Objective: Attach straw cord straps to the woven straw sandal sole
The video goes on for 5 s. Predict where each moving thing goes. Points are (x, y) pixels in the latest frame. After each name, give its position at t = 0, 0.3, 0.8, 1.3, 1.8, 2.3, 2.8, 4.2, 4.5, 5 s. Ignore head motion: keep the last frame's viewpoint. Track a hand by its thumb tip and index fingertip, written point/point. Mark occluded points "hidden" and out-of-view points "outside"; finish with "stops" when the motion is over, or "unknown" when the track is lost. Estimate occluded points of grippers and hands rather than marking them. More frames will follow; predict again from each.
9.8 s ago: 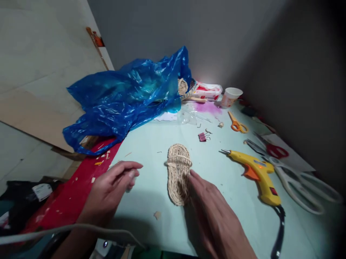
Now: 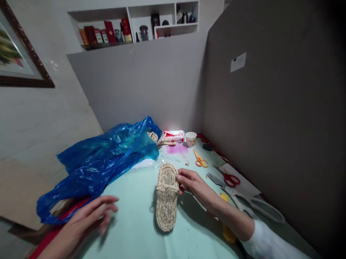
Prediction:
woven straw sandal with strap: (167, 197) (159, 209) (156, 208) (142, 206) (137, 207) (135, 213) (160, 206) (159, 195) stops
left hand: (111, 203)/(116, 200) (153, 181)/(157, 176) (154, 187)/(154, 181) (142, 187)/(145, 179) (143, 188)/(144, 179) (145, 191)/(146, 181) (158, 183)/(159, 179) (149, 179)/(151, 178) (157, 174)/(157, 172) (155, 170)/(156, 170)
right hand: (174, 176)/(174, 181) (164, 188)/(167, 195) (176, 182)/(172, 181) (186, 173)/(181, 174) (163, 205)/(152, 198) (196, 182)/(200, 190) (203, 175)/(201, 177) (193, 155)/(200, 163) (195, 156)/(196, 158) (196, 159)/(196, 160)

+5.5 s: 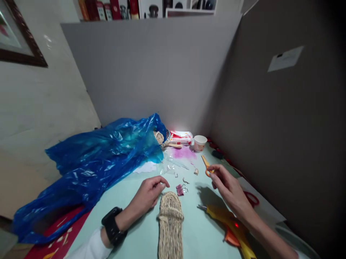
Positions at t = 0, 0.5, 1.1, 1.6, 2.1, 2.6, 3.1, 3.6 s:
blue plastic bag: (100, 162) (100, 162) (103, 158) (108, 154) (112, 151) (116, 146) (120, 139) (119, 146)
left hand: (166, 184)/(169, 188) (139, 157)/(142, 158) (146, 157)/(145, 155) (113, 146)/(119, 153) (114, 158)/(115, 153) (129, 135)/(128, 131) (124, 122)/(127, 122) (112, 125)/(117, 128)
right hand: (211, 172)/(209, 171) (208, 176)/(205, 174) (206, 169)/(203, 170) (150, 168)/(145, 170) (150, 142)/(149, 137) unknown

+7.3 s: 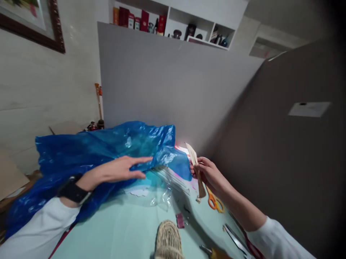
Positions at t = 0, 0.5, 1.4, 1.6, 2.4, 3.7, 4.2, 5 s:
blue plastic bag: (103, 158) (119, 171) (121, 159) (125, 209) stops
flat pale straw strip: (197, 170) (211, 192) (229, 204) (226, 212) (201, 221) outside outside outside
left hand: (143, 174)/(151, 159) (157, 159)/(153, 146) (153, 167)/(161, 162) (173, 178)/(175, 170) (192, 196)/(185, 189) (220, 256)/outside (216, 228)/(201, 219) (217, 232)/(199, 236)
right hand: (192, 166)/(193, 164) (211, 192)/(212, 190) (225, 205)/(230, 207) (225, 218)/(227, 217) outside/(235, 256) outside/(262, 253) outside outside

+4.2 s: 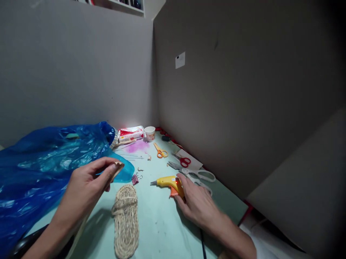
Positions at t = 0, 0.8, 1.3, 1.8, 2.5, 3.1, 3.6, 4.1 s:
flat pale straw strip: (89, 214) (94, 218) (82, 225) (83, 230) (88, 234) (92, 238) (135, 186) (90, 195)
large white-handled scissors: (194, 175) (196, 178) (210, 189) (195, 189) (157, 188) (159, 188) (187, 195) (198, 172)
left hand: (123, 163)/(121, 166) (126, 165)/(119, 176) (122, 162)/(119, 174) (115, 158)/(113, 171) (129, 173)/(126, 178) (133, 174)/(134, 178) (145, 185)/(139, 199) (110, 156)/(110, 160)
right hand: (177, 196)/(175, 180) (206, 184)/(200, 177) (225, 198)/(214, 187) unknown

